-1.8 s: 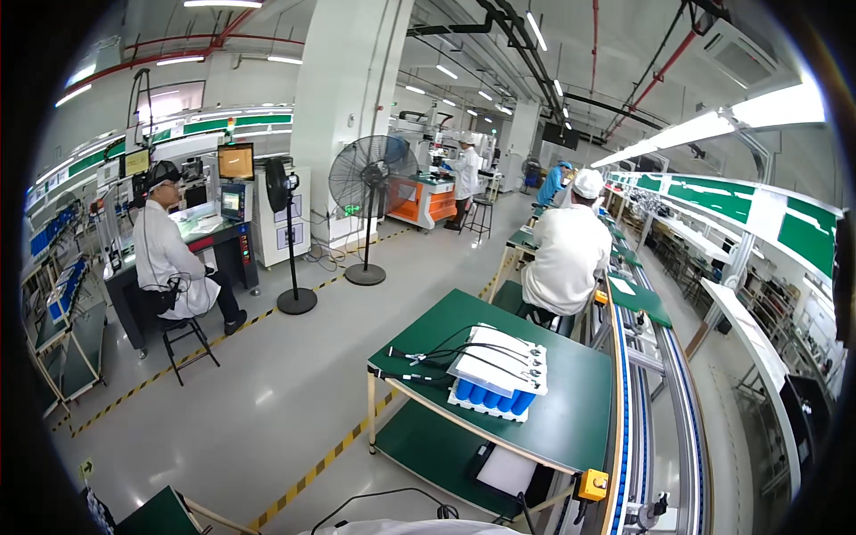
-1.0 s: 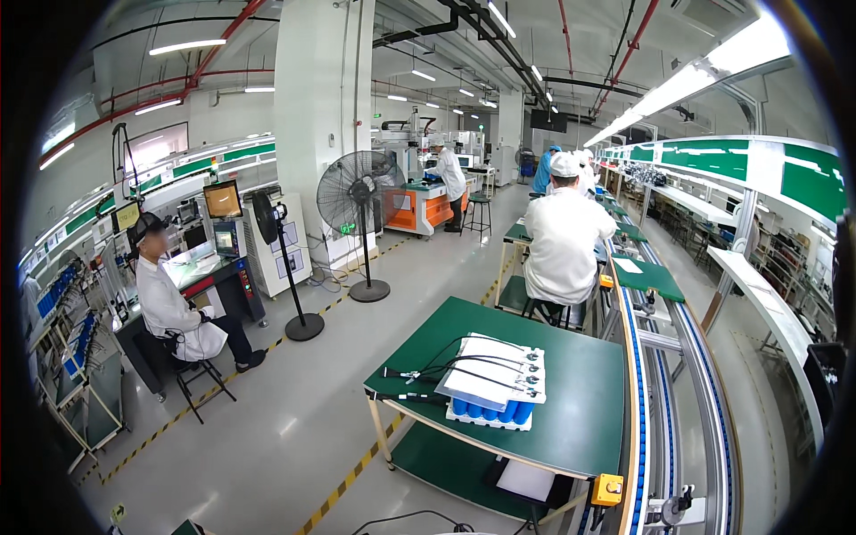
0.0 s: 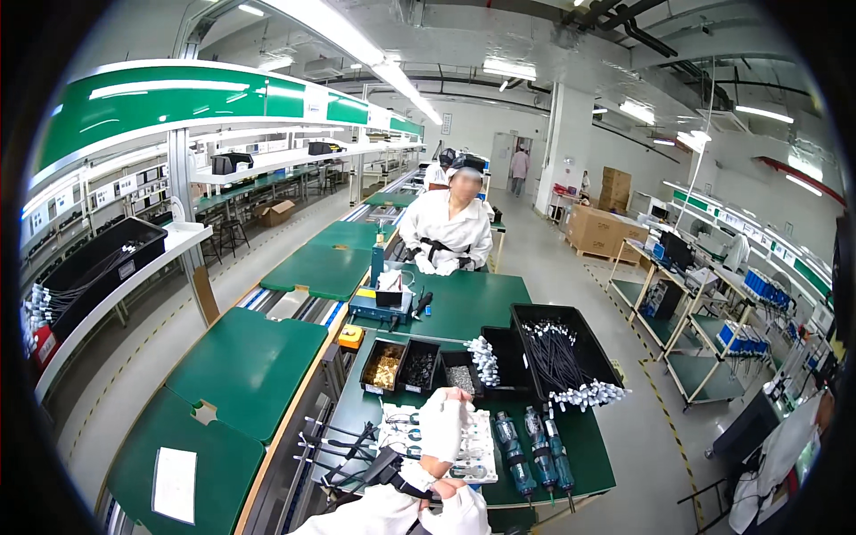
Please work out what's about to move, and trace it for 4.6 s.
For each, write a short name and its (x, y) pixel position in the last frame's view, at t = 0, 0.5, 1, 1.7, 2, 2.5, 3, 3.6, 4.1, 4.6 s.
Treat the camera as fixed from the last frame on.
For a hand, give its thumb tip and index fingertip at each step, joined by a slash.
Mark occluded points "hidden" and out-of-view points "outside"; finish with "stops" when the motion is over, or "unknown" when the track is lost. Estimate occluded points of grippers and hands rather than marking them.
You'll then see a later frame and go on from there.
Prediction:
left hand: (455, 389)/(467, 399) (488, 382)/(493, 389) (564, 478)/(562, 479) (552, 528)/(554, 527) outside outside outside outside outside (515, 528)/(515, 527)
right hand: (426, 500)/(434, 482) (445, 488)/(450, 476) outside/(463, 525) outside/(492, 534) outside outside outside outside outside outside

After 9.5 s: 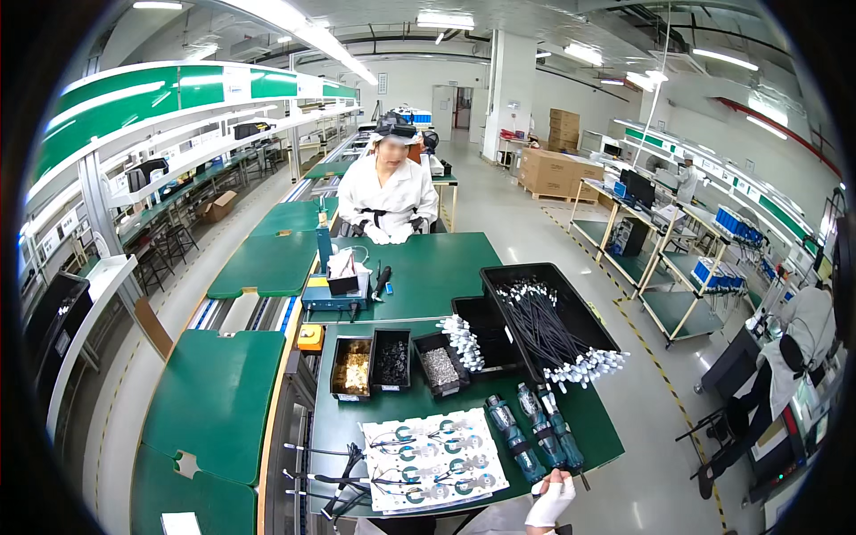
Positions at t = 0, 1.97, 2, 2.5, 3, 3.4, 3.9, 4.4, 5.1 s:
left hand: outside (452, 534)/(446, 534) (451, 534)/(445, 534) (462, 534)/(454, 531) outside/(457, 534) outside/(457, 534) (464, 534)/(453, 534) outside (406, 532)/outside
right hand: (558, 469)/(549, 481) outside outside outside/(458, 532) (407, 534)/(419, 529) (407, 532)/(412, 530) outside (427, 502)/(424, 501) outside

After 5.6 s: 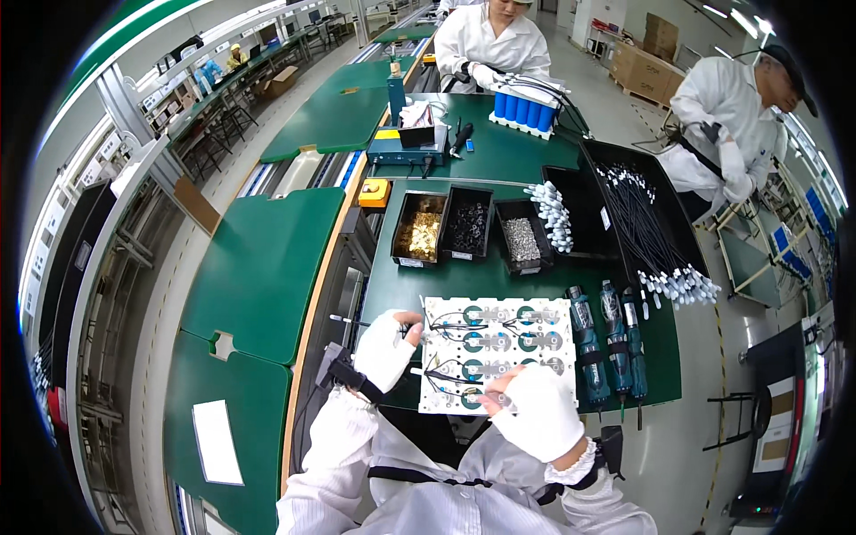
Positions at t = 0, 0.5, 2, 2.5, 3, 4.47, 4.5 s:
small brass terminal: hidden hidden hidden hidden (419, 232) (468, 415) (467, 415)
left hand: (417, 334)/(413, 322) (424, 349)/(418, 335) (423, 232)/(418, 231) (418, 232)/(414, 233) (415, 231)/(411, 232) (464, 419)/(471, 419) (464, 417)/(471, 417)
right hand: (489, 401)/(496, 391) (472, 374)/(473, 365) (509, 392)/(515, 383) (506, 388)/(510, 379) (510, 386)/(515, 378) (481, 425)/(487, 410) (478, 424)/(486, 408)

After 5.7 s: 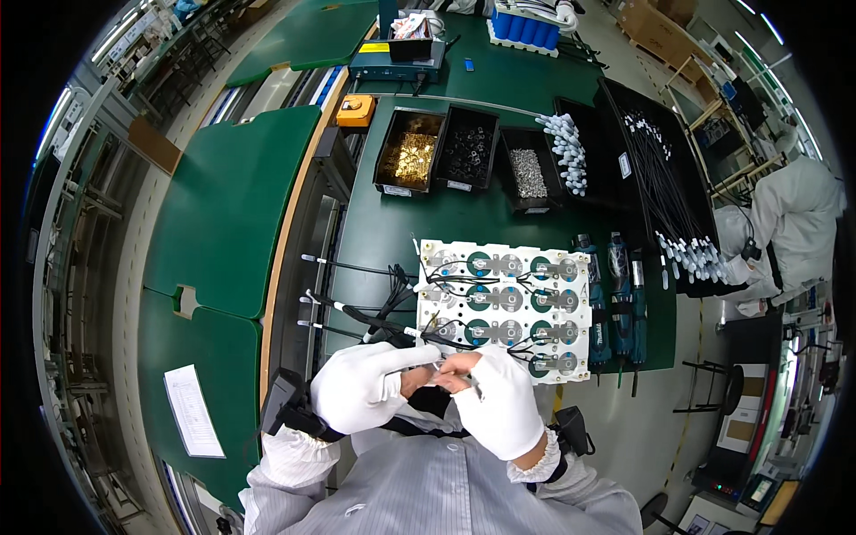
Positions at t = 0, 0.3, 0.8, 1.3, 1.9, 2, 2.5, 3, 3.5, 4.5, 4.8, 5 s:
small brass terminal: (437, 366) (457, 367) hidden hidden hidden hidden hidden hidden hidden (430, 361) (428, 346) (426, 337)
left hand: (413, 386)/(434, 355) (431, 380)/(451, 363) (436, 383)/(450, 365) (391, 354)/(396, 347) (417, 344)/(424, 332) (416, 345)/(424, 333) (417, 348)/(424, 334) (412, 345)/(414, 338) (408, 349)/(410, 349) (420, 362)/(427, 352) (419, 349)/(428, 343) (419, 341)/(426, 336)
right hand: (440, 382)/(444, 371) (461, 372)/(466, 362) (456, 363)/(454, 351) (441, 375)/(429, 370) (441, 379)/(435, 371) (441, 381)/(438, 374) (437, 373)/(435, 364) (421, 369)/(450, 368) (452, 327)/(445, 311) (438, 365)/(430, 352) (442, 359)/(425, 347) (439, 347)/(433, 336)

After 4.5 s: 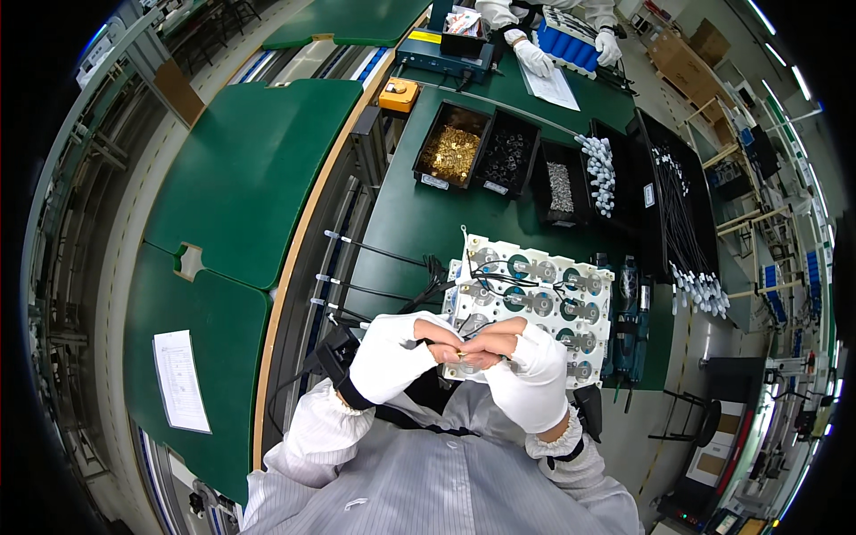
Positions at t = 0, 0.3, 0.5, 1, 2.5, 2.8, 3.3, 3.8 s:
small brass terminal: (461, 354) (460, 340) (459, 330) hidden hidden hidden hidden hidden
left hand: (450, 355)/(458, 346) (449, 342)/(455, 337) (452, 333)/(456, 329) (463, 320)/(465, 316) (446, 167)/(444, 165) (443, 164)/(445, 161) (438, 159)/(436, 159) (435, 148)/(431, 149)
right hand: (469, 359)/(466, 346) (471, 354)/(460, 340) (470, 341)/(468, 330) (490, 313)/(492, 304) (446, 337)/(461, 332) (441, 318)/(466, 326) (442, 290)/(460, 294) (444, 301)/(448, 294)

